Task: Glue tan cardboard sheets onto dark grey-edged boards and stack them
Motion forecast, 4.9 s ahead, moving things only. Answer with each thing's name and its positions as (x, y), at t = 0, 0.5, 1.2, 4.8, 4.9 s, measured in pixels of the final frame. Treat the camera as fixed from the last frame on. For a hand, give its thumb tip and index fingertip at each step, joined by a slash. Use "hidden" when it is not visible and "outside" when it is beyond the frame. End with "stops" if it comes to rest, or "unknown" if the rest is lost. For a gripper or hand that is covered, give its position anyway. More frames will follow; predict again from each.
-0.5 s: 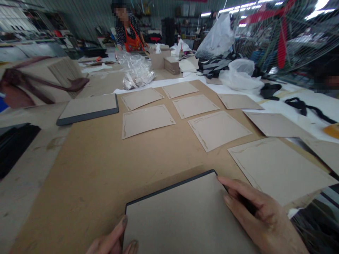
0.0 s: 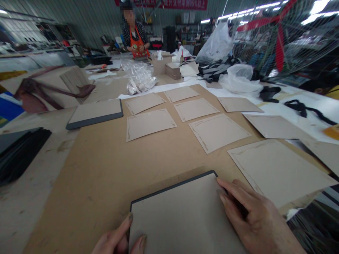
tan cardboard sheet: (183, 222) (186, 234) (197, 229) (71, 123) (71, 123)
dark grey board: (174, 186) (176, 185) outside (66, 139) (66, 139)
right hand: (222, 195)/(214, 181) (215, 206)/(194, 195) (218, 184)/(210, 170) (165, 113)/(168, 114) (165, 109)/(167, 111)

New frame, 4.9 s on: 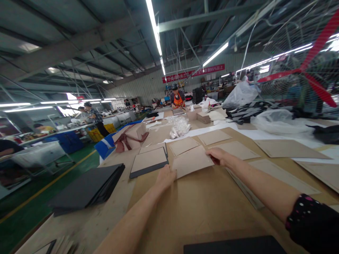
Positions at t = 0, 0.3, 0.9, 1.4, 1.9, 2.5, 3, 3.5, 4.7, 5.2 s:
tan cardboard sheet: (192, 162) (183, 161) (201, 216) outside hidden hidden outside outside outside outside
dark grey board: (233, 247) (233, 247) (233, 247) (233, 247) (233, 247) (233, 247) (233, 247) (233, 247) outside (218, 252)
right hand: (202, 152)/(204, 153) (192, 149)/(193, 151) (243, 178)/(229, 166) (281, 181)/(266, 173) outside outside outside/(291, 251) outside/(285, 250) outside/(276, 246) outside/(272, 250)

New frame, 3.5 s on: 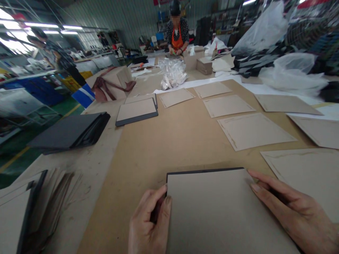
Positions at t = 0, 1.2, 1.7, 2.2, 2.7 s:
tan cardboard sheet: (220, 215) (210, 201) (209, 200) (210, 211) (215, 213)
dark grey board: (204, 171) (199, 174) (197, 173) (195, 171) outside
right hand: (253, 185)/(247, 176) (250, 184)/(241, 174) (248, 182)/(237, 176) (246, 186)/(234, 171) (241, 201)/(234, 179)

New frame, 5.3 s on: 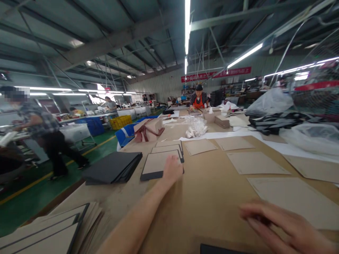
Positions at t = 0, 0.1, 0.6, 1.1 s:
left hand: (182, 162)/(179, 158) (199, 172)/(195, 166) (202, 163)/(199, 157) (204, 162)/(204, 160)

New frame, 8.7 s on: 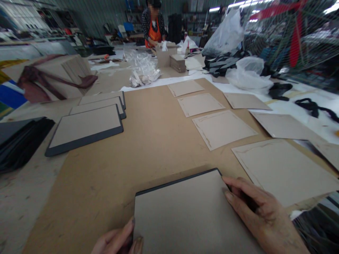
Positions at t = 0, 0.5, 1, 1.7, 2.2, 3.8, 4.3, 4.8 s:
tan cardboard sheet: (188, 219) (188, 219) (191, 237) (202, 230) (204, 232) (80, 142) (84, 140) (81, 137)
dark grey board: (177, 181) (177, 180) (180, 178) outside outside (97, 163) (96, 155) (96, 152)
right hand: (227, 191)/(218, 181) (226, 190)/(220, 182) (227, 203)/(203, 186) (213, 170)/(208, 168) (213, 168)/(211, 168) unknown

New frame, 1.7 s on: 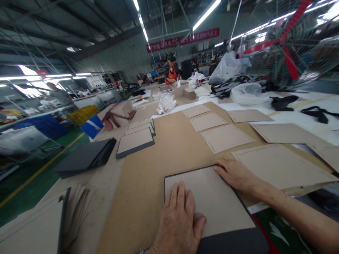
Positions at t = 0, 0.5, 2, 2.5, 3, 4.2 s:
tan cardboard sheet: (207, 201) (207, 201) (133, 149) (134, 149) (136, 145) (136, 145)
dark grey board: (230, 241) (228, 241) (139, 164) (138, 159) (140, 156) (140, 156)
tan cardboard sheet: (278, 166) (278, 166) (278, 166) (278, 166) (278, 166) (268, 164)
left hand: (202, 217)/(191, 192) (203, 217)/(192, 192) (117, 149)/(119, 150) (123, 146)/(119, 146) (168, 168)/(170, 172) (243, 176)/(239, 163)

